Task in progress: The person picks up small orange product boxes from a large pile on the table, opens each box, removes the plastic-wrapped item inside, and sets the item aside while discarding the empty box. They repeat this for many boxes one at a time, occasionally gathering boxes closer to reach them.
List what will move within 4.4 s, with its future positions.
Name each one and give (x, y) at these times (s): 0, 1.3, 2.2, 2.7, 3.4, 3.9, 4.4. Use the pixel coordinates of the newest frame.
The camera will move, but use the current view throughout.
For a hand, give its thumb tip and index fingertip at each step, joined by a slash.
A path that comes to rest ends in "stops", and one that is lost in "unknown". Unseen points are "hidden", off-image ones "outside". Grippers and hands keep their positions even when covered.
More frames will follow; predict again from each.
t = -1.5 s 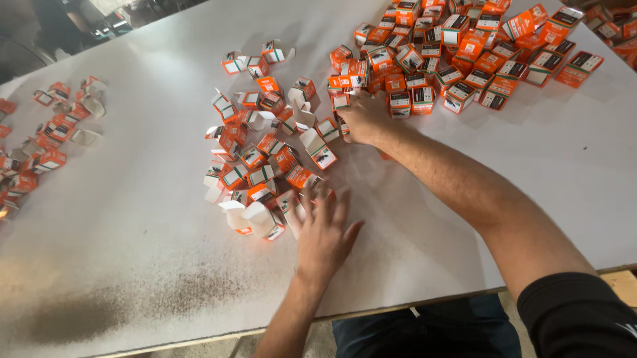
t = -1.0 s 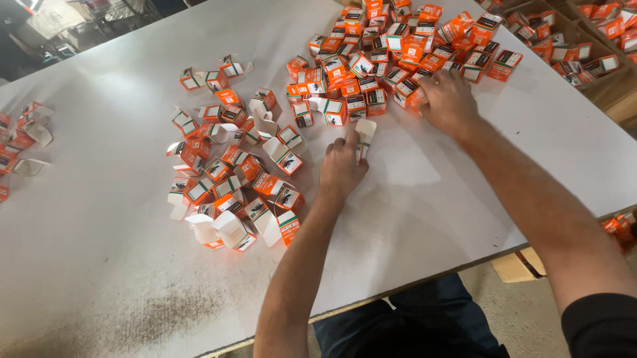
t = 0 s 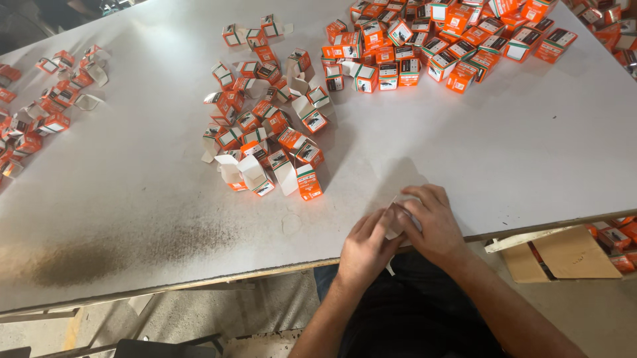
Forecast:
small orange product box: (395, 222) (391, 211) (385, 181) (386, 190) (377, 209) (382, 211) (382, 213)
orange plastic-wrapped item: hidden hidden (398, 226) (443, 198) (385, 206) (384, 212) (380, 211)
left hand: (403, 237)/(388, 211) (318, 194)/(285, 179) (369, 222)/(367, 203) (389, 214)/(379, 194) (381, 234)/(371, 191) (384, 233)/(377, 204) (382, 231)/(366, 206)
right hand: (398, 212)/(400, 201) (391, 227)/(396, 197) (397, 235)/(407, 183) (432, 185)/(431, 174) (397, 221)/(398, 195) (395, 224)/(388, 205) (394, 225)/(385, 211)

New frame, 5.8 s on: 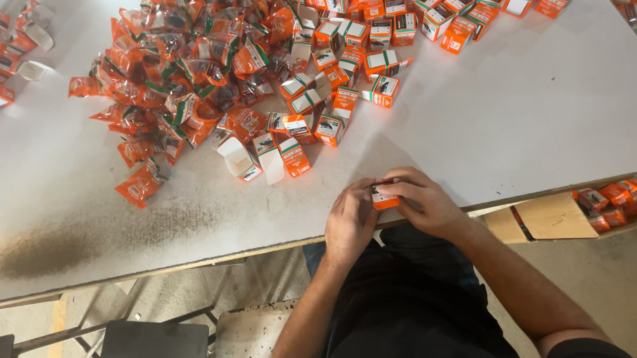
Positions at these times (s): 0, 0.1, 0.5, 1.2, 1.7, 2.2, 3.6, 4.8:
small orange product box: (384, 196) (384, 195) (382, 191) (494, 40) stops
small orange product box: (294, 158) (294, 158) (294, 158) (294, 158) (294, 158) (294, 158) (367, 197) (373, 195)
orange plastic-wrapped item: hidden hidden hidden hidden hidden hidden (399, 194) (374, 201)
heap of orange plastic packets: (184, 80) (184, 80) (184, 80) (174, 66) (161, 42) (191, 54) (224, 73) (224, 73)
left hand: (379, 207)/(365, 195) (378, 207)/(362, 192) (381, 208)/(375, 196) (140, 140)/(80, 127) (192, 83)/(165, 63) (222, 92)/(197, 75) (358, 218)/(358, 206) (377, 211)/(368, 183)
right hand: (392, 206)/(386, 186) (391, 210)/(387, 189) (387, 206)/(386, 199) (398, 167)/(394, 152) (186, 78)/(169, 37) (266, 94)/(251, 55) (387, 195)/(391, 185) (384, 198)/(374, 190)

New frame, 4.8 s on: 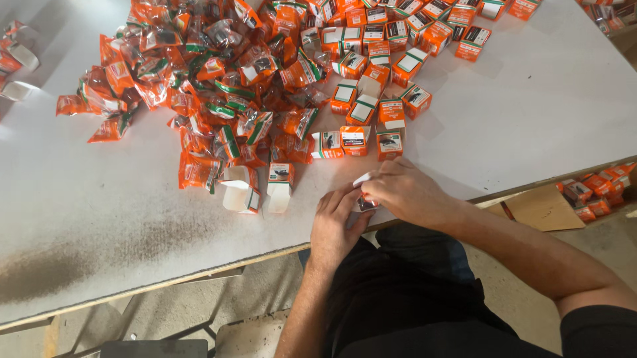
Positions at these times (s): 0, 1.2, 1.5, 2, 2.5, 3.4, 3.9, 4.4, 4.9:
small orange product box: (365, 197) (368, 190) (368, 200) (368, 196) (379, 178) (384, 192) (416, 180) (485, 53) (485, 53)
small orange product box: (415, 100) (415, 100) (415, 100) (415, 100) (415, 100) (415, 100) (415, 100) (418, 97) (358, 184)
left hand: (369, 212)/(359, 185) (370, 213)/(367, 196) (364, 216)/(346, 198) (368, 214)/(363, 205) (379, 213)/(369, 177) (378, 208)/(373, 180) (384, 209)/(375, 181) (306, 127)/(298, 115) (315, 178)/(303, 151)
right hand: (376, 199)/(365, 191) (374, 197)/(365, 178) (380, 209)/(361, 190) (375, 213)/(370, 200) (410, 200)/(409, 185) (386, 207)/(383, 194) (418, 190)/(412, 173) (423, 112)/(424, 93) (369, 214)/(382, 177)

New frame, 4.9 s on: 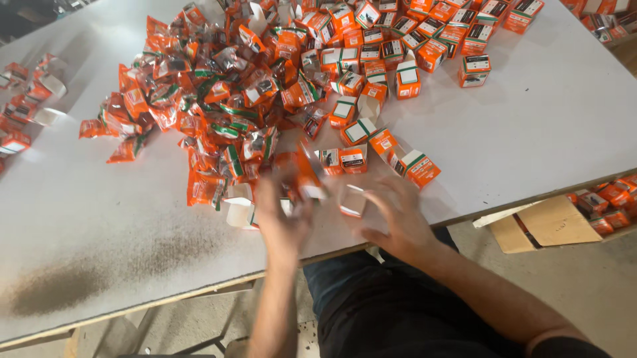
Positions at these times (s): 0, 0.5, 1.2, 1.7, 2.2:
small orange product box: (352, 201) (344, 199) (365, 222) (361, 212) (356, 210)
orange plastic-wrapped item: (304, 174) (402, 211) (391, 211) (393, 204) hidden
left hand: (308, 196)/(295, 171) (366, 225)/(342, 197) (349, 237)/(351, 225) (366, 231)/(351, 204) (367, 231)/(352, 201)
right hand: (362, 231)/(372, 195) (406, 198)/(397, 193) (372, 210)/(377, 203) (385, 219)/(389, 188) (377, 232)/(359, 216)

